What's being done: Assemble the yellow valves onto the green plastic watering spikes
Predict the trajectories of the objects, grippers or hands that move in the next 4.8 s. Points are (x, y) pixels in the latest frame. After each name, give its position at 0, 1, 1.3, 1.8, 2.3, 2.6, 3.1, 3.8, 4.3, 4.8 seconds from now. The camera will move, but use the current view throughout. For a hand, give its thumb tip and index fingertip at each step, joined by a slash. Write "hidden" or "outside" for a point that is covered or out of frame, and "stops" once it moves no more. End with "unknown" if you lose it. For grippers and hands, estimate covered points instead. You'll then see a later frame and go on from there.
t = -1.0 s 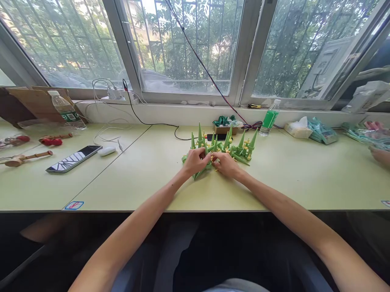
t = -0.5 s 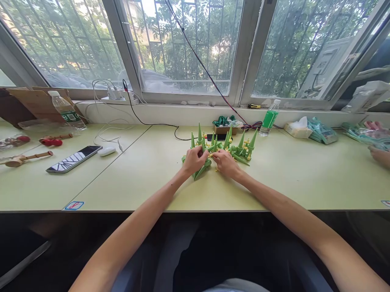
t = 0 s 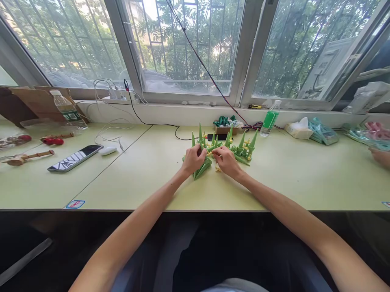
right hand: (214, 154)/(210, 155) (214, 149)/(216, 155) (215, 149)/(216, 153) (213, 150)/(214, 155) (214, 150)/(213, 156) (213, 150)/(212, 153) (213, 151)/(214, 156) (212, 153)/(212, 157) (212, 151)/(216, 160) (211, 152)/(217, 162)

